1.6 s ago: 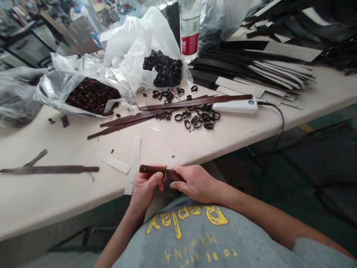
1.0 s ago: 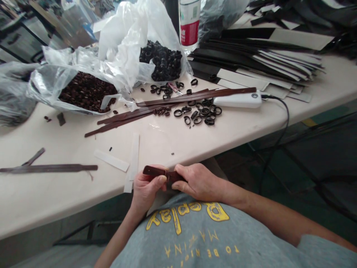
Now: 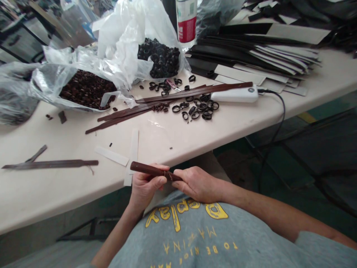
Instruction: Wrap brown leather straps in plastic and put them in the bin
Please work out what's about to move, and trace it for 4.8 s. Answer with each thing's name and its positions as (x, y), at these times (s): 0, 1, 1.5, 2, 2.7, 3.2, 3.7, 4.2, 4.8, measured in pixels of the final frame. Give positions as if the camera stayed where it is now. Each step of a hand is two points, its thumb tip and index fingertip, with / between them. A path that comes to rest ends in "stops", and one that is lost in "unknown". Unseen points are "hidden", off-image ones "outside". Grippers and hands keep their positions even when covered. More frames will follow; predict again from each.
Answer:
brown leather strap: (162, 173) (246, 142) (191, 193) (199, 151) (203, 126) (203, 123) (203, 125) (202, 124) (206, 122)
short white paper strip: (112, 155) (112, 155) (112, 155) (99, 153) (81, 148) stops
long white paper strip: (133, 150) (133, 150) (133, 150) (131, 169) (95, 146) stops
left hand: (166, 179)/(166, 170) (193, 186)/(201, 170) (181, 200)/(188, 195) (135, 160)/(137, 149) (136, 106)/(136, 106) (132, 112)/(135, 104) (168, 154)/(169, 135) (138, 106)/(135, 108) (125, 83)/(127, 87)
right hand: (171, 185)/(174, 185) (267, 110)/(260, 126) (201, 180)/(190, 162) (199, 154)/(197, 159) (200, 128)/(200, 130) (200, 128)/(199, 131) (200, 128)/(198, 129) (200, 128)/(198, 131) (203, 128)/(200, 131)

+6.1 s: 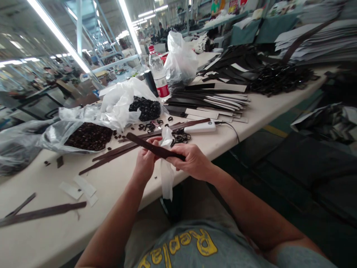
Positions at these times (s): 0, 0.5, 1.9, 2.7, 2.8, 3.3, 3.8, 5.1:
brown leather strap: (165, 153) (178, 136) (184, 167) (176, 165) (177, 160) (175, 161) (169, 164) (149, 170)
translucent plastic sleeve: (167, 165) (177, 154) (177, 138) (163, 147) (168, 147) (169, 150) (162, 157) (167, 177)
left hand: (158, 142)/(161, 140) (184, 166)/(182, 171) (175, 152)/(175, 152) (168, 153)/(172, 152) (178, 160)/(182, 160) (179, 163)/(182, 161) (168, 160)/(169, 154) (149, 167)/(148, 165)
right hand: (167, 159)/(164, 160) (181, 143)/(179, 144) (189, 176)/(189, 185) (185, 175)/(187, 187) (185, 173)/(188, 185) (184, 173)/(186, 184) (183, 177)/(185, 185) (177, 188)/(183, 194)

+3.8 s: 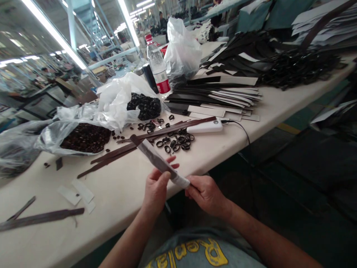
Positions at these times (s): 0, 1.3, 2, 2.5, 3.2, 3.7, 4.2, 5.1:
brown leather strap: (170, 171) (148, 177) (170, 195) (172, 207) (171, 205) (172, 207) (177, 220) hidden
translucent plastic sleeve: (162, 163) (168, 186) hidden hidden hidden hidden hidden hidden
left hand: (169, 168)/(170, 160) (148, 176)/(147, 173) (144, 180)/(148, 176) (172, 200)/(172, 192) (168, 198)/(165, 208) (169, 200)/(167, 211) (174, 224)/(176, 219) (110, 151)/(111, 149)
right hand: (186, 185)/(188, 195) (179, 197)/(186, 204) (180, 201)/(187, 210) (172, 209)/(175, 216) (173, 205)/(177, 208) (173, 208)/(178, 212) (180, 223)/(183, 228) unknown

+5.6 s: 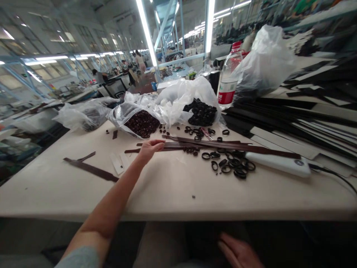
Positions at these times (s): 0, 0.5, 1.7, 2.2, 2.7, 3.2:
brown leather strap: hidden (213, 230) (214, 237) (215, 236) (206, 231) (203, 230)
left hand: (166, 144)/(165, 144) (201, 223)/(200, 206) (208, 238)/(206, 212) (194, 215)/(194, 209) (201, 229)/(200, 217) (196, 224)/(196, 214)
right hand: (220, 238)/(217, 245) (210, 230)/(208, 240) (208, 235)/(206, 242) (207, 238)/(210, 235) (205, 237)/(206, 240) (206, 245)/(210, 245)

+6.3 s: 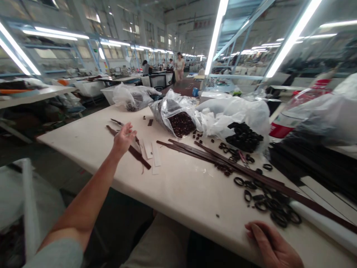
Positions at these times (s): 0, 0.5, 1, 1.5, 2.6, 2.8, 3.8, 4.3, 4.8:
brown leather strap: (259, 177) (252, 177) (248, 179) (220, 211) (221, 247) (219, 246) hidden hidden outside
left hand: (135, 132)/(130, 124) (192, 189)/(196, 184) (190, 187)/(194, 186) (198, 174)/(197, 175) (230, 251)/(230, 239) (220, 232)/(215, 223) (227, 243)/(228, 243) unknown
right hand: (251, 226)/(249, 225) (262, 182)/(260, 175) (262, 186)/(260, 185) outside/(260, 265) (236, 265)/outside (236, 267)/outside unknown

